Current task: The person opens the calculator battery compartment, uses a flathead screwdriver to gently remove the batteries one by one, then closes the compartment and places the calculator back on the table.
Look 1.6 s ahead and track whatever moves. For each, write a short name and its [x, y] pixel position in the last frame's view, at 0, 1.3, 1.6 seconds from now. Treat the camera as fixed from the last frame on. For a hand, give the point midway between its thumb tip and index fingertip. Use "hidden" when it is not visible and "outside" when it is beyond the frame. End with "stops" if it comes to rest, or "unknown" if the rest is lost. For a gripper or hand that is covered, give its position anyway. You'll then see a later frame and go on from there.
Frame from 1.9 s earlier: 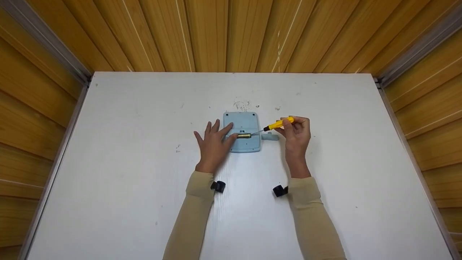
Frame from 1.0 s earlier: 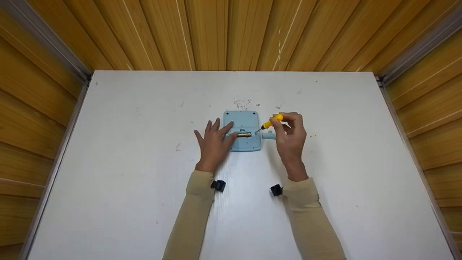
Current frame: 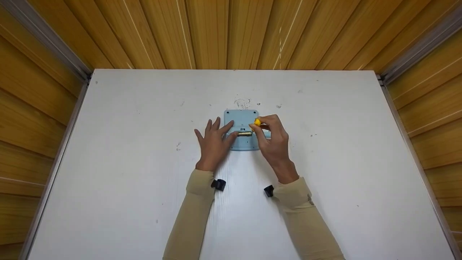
yellow-handled screwdriver: [257, 123] [273, 121] hidden
right hand: [258, 125] [286, 115] unknown

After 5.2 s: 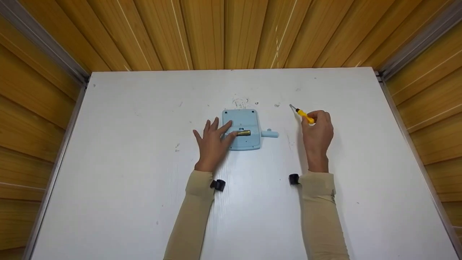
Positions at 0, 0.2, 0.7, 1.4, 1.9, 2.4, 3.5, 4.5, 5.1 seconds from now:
right hand: [310, 119] [310, 121] [308, 126] [305, 129] [304, 127] [298, 123] [262, 129] [246, 135] [245, 135]

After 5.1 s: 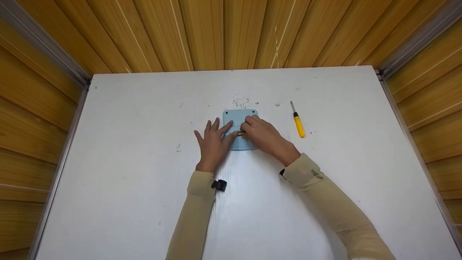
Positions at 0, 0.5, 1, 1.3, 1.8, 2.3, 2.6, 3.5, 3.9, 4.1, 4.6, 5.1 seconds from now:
green and gold battery: [242, 134] [242, 133] [245, 132] [249, 130] [266, 119] [271, 114] stops
right hand: [246, 135] [249, 134] [252, 134] [256, 132] [271, 123] [277, 117] stops

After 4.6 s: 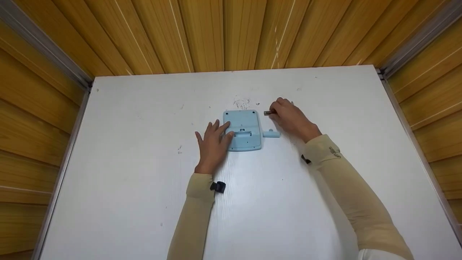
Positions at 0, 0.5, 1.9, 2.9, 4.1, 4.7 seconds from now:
right hand: [274, 117] [275, 116] [272, 132] [274, 136] [274, 130] [273, 127]

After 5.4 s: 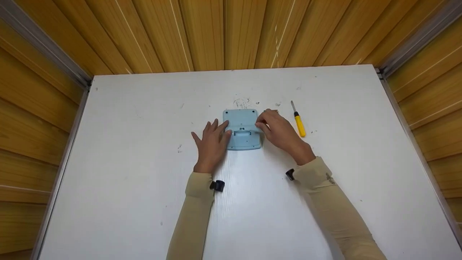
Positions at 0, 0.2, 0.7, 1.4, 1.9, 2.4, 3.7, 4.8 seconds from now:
light blue battery cover: [255, 129] [249, 130] [243, 133] stops
right hand: [261, 127] [256, 129] [248, 131] stops

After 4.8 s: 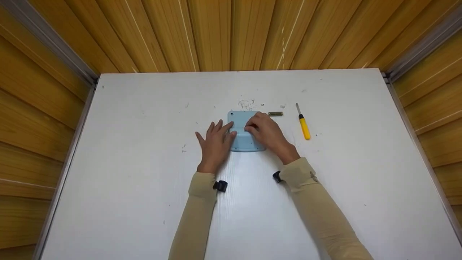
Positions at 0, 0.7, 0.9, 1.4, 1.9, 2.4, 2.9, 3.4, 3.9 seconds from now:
light blue battery cover: [245, 134] [246, 134] [246, 134] [246, 134] [246, 134] [247, 132] [246, 126] [246, 121] hidden
right hand: [249, 131] [255, 132] [256, 133] [259, 135] [266, 139] [264, 135] [264, 136] [264, 133] [266, 127]

